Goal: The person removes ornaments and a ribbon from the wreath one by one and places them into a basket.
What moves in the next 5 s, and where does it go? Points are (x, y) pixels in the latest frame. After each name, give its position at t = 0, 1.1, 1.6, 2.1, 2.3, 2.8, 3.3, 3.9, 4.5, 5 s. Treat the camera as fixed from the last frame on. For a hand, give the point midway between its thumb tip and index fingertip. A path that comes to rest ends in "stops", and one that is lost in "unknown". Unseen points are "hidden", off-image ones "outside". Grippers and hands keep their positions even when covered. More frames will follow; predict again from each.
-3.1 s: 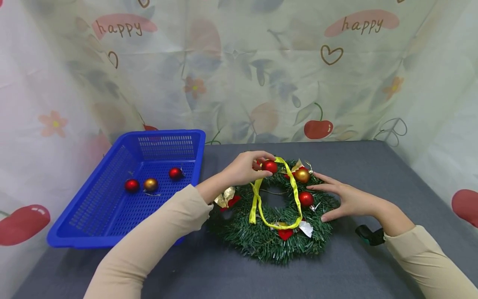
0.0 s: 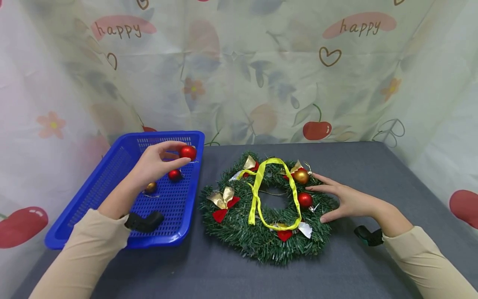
red ball ornament: (187, 153) (164, 154) (158, 157) (156, 163) (177, 214) stops
left hand: (190, 152) (168, 152) (163, 155) (161, 162) (162, 160) (187, 157) (242, 177) (292, 202) (307, 196) (304, 197)

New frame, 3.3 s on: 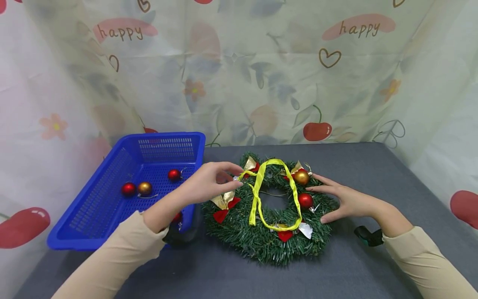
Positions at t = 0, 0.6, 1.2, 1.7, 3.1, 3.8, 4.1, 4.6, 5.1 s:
red ball ornament: (305, 201) (305, 201) (305, 201) (305, 201) (303, 198) (287, 190) (275, 185) (254, 180) (235, 175)
left hand: (243, 177) (292, 202) (307, 196) (305, 198) (302, 197) (287, 189) (276, 185) (254, 178) (236, 174)

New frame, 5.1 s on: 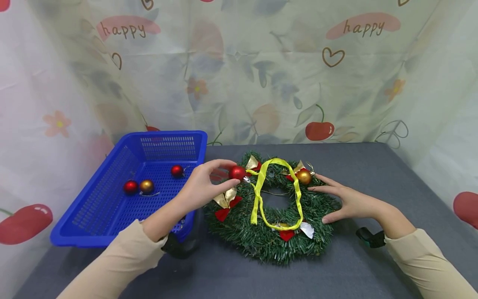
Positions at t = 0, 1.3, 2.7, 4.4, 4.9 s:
red ball ornament: (237, 174) (192, 157) (165, 157) (173, 191) (173, 191)
left hand: (238, 173) (194, 156) (169, 156) (163, 167) (192, 162)

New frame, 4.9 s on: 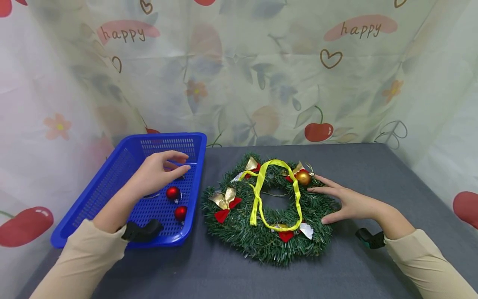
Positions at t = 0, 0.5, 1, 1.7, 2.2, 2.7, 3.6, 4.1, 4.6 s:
gold ball ornament: (302, 178) (302, 178) (302, 178) (302, 178) (303, 177) (302, 176) (286, 173) (266, 172) (253, 173)
left hand: (191, 163) (245, 173) (283, 180) (301, 173) (303, 176) (301, 174) (286, 173) (267, 172) (253, 172)

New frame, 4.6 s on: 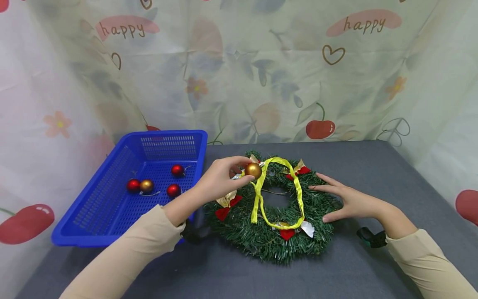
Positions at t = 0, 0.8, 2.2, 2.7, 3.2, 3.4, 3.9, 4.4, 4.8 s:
gold ball ornament: (253, 171) (239, 170) (206, 160) (196, 160) (186, 157) (182, 157) (178, 158) (173, 160) (169, 163)
left hand: (253, 170) (239, 168) (207, 160) (197, 159) (188, 156) (184, 155) (179, 156) (175, 159) (172, 163)

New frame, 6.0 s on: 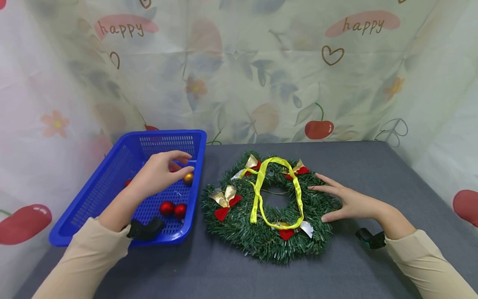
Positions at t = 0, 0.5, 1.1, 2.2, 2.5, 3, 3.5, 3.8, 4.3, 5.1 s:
yellow ribbon: (258, 194) (258, 194) (258, 194) (261, 196) (262, 196) (267, 190) (271, 181) (271, 183) (267, 180) (245, 168)
left hand: (194, 164) (235, 181) (260, 194) (261, 199) (264, 197) (268, 191) (266, 176) (263, 168) (257, 158) (228, 142)

